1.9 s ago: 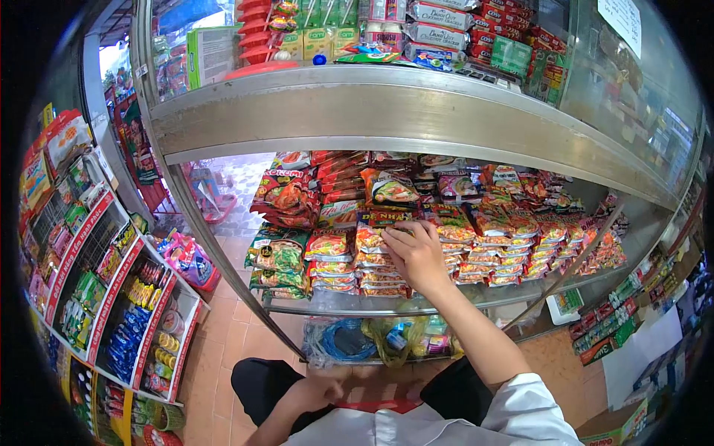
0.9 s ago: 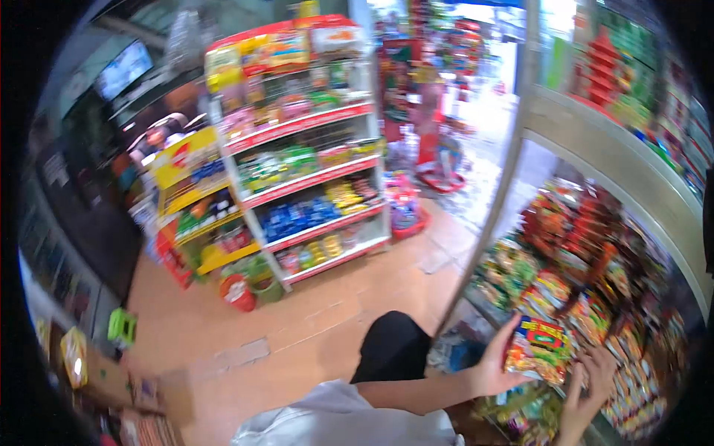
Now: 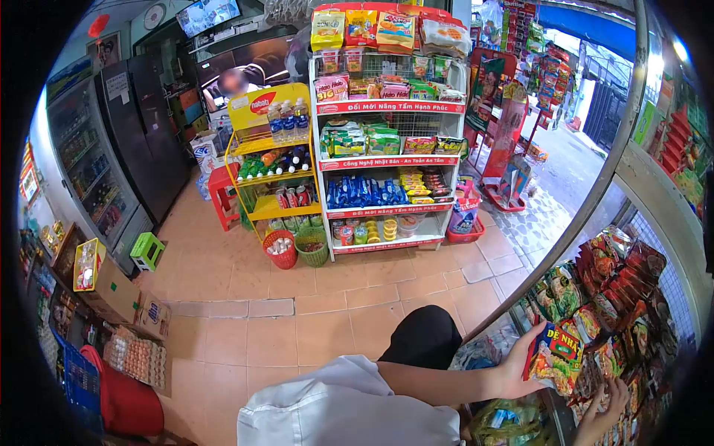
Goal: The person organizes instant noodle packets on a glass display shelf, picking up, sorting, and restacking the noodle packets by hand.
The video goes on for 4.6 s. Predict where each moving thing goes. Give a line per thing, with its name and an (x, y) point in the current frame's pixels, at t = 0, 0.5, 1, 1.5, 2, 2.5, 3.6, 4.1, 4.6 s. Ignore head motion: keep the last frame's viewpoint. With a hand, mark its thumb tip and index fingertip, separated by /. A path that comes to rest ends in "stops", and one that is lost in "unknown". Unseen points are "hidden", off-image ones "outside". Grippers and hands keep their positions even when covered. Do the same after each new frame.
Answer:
Đệ Nhất instant noodle packet: (556, 357) (555, 366) (575, 386) (576, 396) (572, 392) hidden hidden hidden hidden
Đệ Nhất instant noodle packet: (608, 359) (608, 359) (608, 359) (608, 359) (611, 357) (579, 387) (572, 387) (570, 389) hidden
Đệ Nhất instant noodle packet: hidden hidden hidden hidden hidden (618, 356) (618, 356) (623, 354) (616, 376)
left hand: (547, 323)/(572, 340) (548, 331)/(574, 347) (573, 348)/(587, 369) (580, 362)/(592, 384) (574, 357)/(588, 378) (580, 355)/(594, 376) (580, 346)/(594, 368) (580, 350)/(590, 373) (591, 342)/(600, 365)
right hand: (604, 383)/(614, 375) (611, 386)/(616, 384) (609, 406)/(615, 401) (618, 375)/(631, 365) (610, 373)/(612, 372) (604, 393)/(609, 392) (602, 357)/(616, 339) (611, 361)/(621, 337) (593, 396)/(611, 366)

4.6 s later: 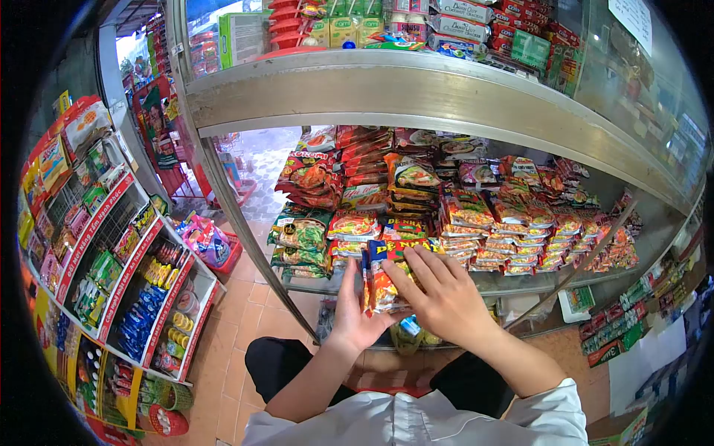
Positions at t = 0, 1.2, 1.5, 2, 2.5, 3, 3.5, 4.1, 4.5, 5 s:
Đệ Nhất instant noodle packet: (399, 273) (393, 286) hidden hidden hidden hidden hidden hidden hidden hidden
Đệ Nhất instant noodle packet: hidden hidden (405, 225) (400, 251) (402, 265) (406, 264) (414, 265) (415, 272) (410, 249) (410, 214)
stack of Đệ Nhất noodle packets: hidden hidden hidden (395, 295) (396, 285) (406, 285) (412, 285) (412, 290) (408, 269) (409, 233)
left hand: (352, 258)/(392, 255) (348, 276)/(385, 271) unknown
right hand: (412, 294)/(390, 263) (397, 245)/(398, 220) (405, 231)/(399, 211) (418, 272)/(400, 230) (388, 304)/(385, 253) (478, 269)/(448, 245) (471, 274)/(440, 260) (463, 283)/(440, 267) (454, 257)/(433, 248) (440, 218)/(427, 216)

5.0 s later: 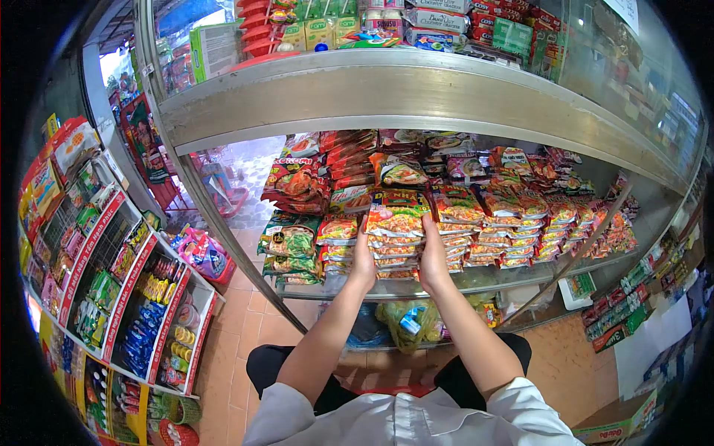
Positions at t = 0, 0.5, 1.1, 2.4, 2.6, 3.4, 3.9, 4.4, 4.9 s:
left hand: (363, 223)/(382, 216) (384, 221)/(362, 198) (418, 254)/(408, 212) (410, 303)/(410, 267) (379, 327)/(380, 296) (343, 364)/(336, 356) stops
right hand: (428, 217)/(415, 215) (429, 209)/(415, 214) (428, 223)/(426, 216) (400, 296)/(408, 270) (410, 288)/(402, 275) (436, 252)/(407, 252) (426, 234)/(398, 238) (408, 197)/(380, 198) (408, 202)/(386, 198)

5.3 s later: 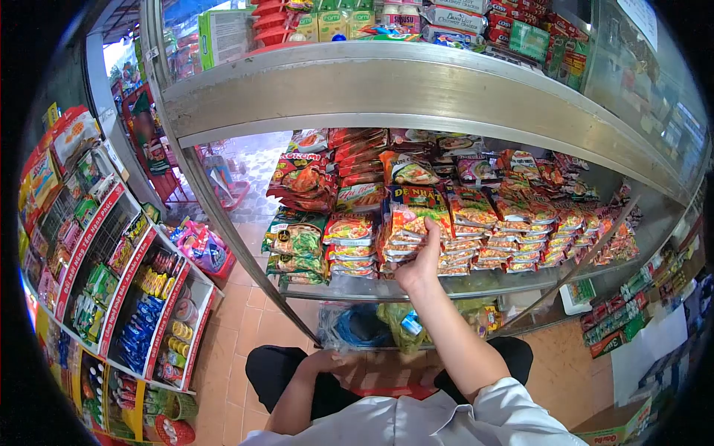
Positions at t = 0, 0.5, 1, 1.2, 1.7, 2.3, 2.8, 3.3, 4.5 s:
Đệ Nhất instant noodle packet: (418, 214) (428, 243) (436, 246) (445, 249) (472, 280) (476, 272) (476, 274) (480, 272) (459, 252)
stack of Đệ Nhất noodle packets: (411, 233) (418, 255) (419, 258) (424, 261) (433, 283) (436, 278) (441, 273) (446, 269) (438, 287)
right hand: (427, 217)/(407, 217) (440, 253)/(424, 252) (456, 252)/(423, 251) (472, 247)/(424, 245) (428, 282)/(403, 276) (432, 279)/(398, 274) (476, 275)/(433, 253) (466, 270)/(426, 251) (479, 297)/(453, 271)

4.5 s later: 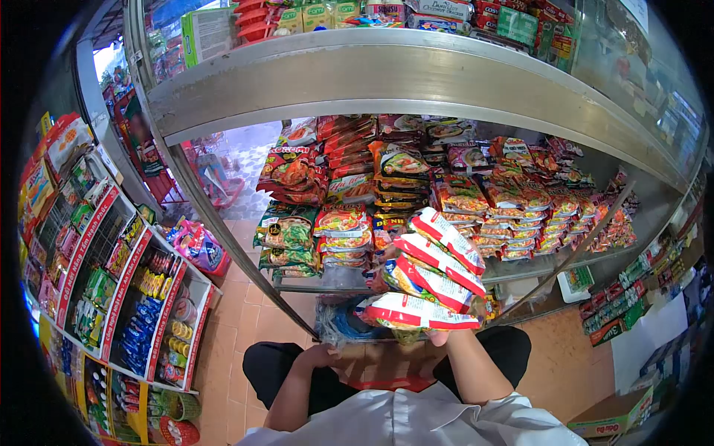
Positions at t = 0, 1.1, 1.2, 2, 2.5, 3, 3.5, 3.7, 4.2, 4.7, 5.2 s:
Đệ Nhất instant noodle packet: (448, 240) (420, 257) (423, 249) (406, 198) stops
stack of Đệ Nhất noodle packets: (427, 275) (405, 266) (405, 258) (400, 214) (397, 223) stops
strip of clear plastic: hidden hidden hidden hidden hidden hidden hidden hidden (381, 224) (377, 260) (355, 280)
left hand: (341, 357)/(333, 350) (341, 357)/(333, 350) (340, 357)/(333, 348) (340, 357)/(332, 349) (342, 356)/(332, 349) (339, 357)/(331, 349) (340, 359)/(335, 350) (340, 356)/(336, 351) (339, 356)/(337, 358) (337, 357)/(335, 359) (343, 353)/(346, 342)
right hand: (471, 285)/(444, 259) (437, 268)/(410, 262) (437, 258)/(405, 254) (421, 204)/(396, 197) (417, 211)/(399, 214) (420, 198)/(395, 205) (409, 201)/(398, 203) (391, 232)/(384, 236) (385, 219)/(391, 225) (378, 263)/(388, 263) (388, 290)/(391, 276)

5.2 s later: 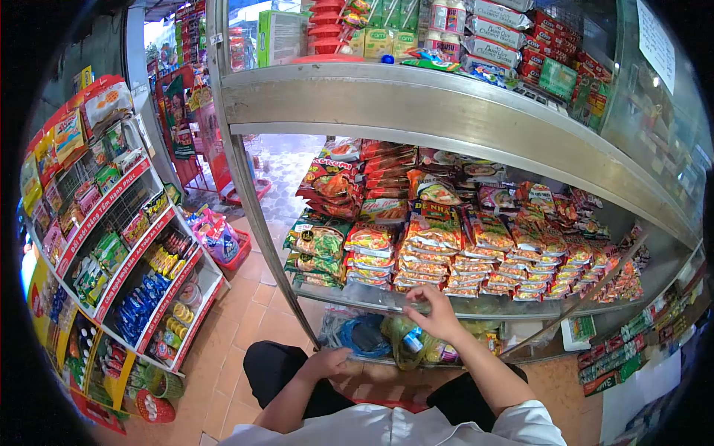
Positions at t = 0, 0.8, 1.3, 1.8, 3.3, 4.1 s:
Đệ Nhất instant noodle packet: (433, 225) (438, 228) (418, 299) (416, 312) (430, 227) (430, 227)
left hand: (347, 366)/(351, 356) (402, 349)/(409, 340) (381, 280)/(415, 285) (383, 293)/(410, 296) (368, 384)/(368, 373) (365, 382)/(360, 374)
right hand: (407, 310)/(412, 298) (423, 241)/(422, 216) (411, 319)/(401, 289) (399, 345)/(394, 314) (413, 250)/(409, 220) (363, 240)/(363, 220)

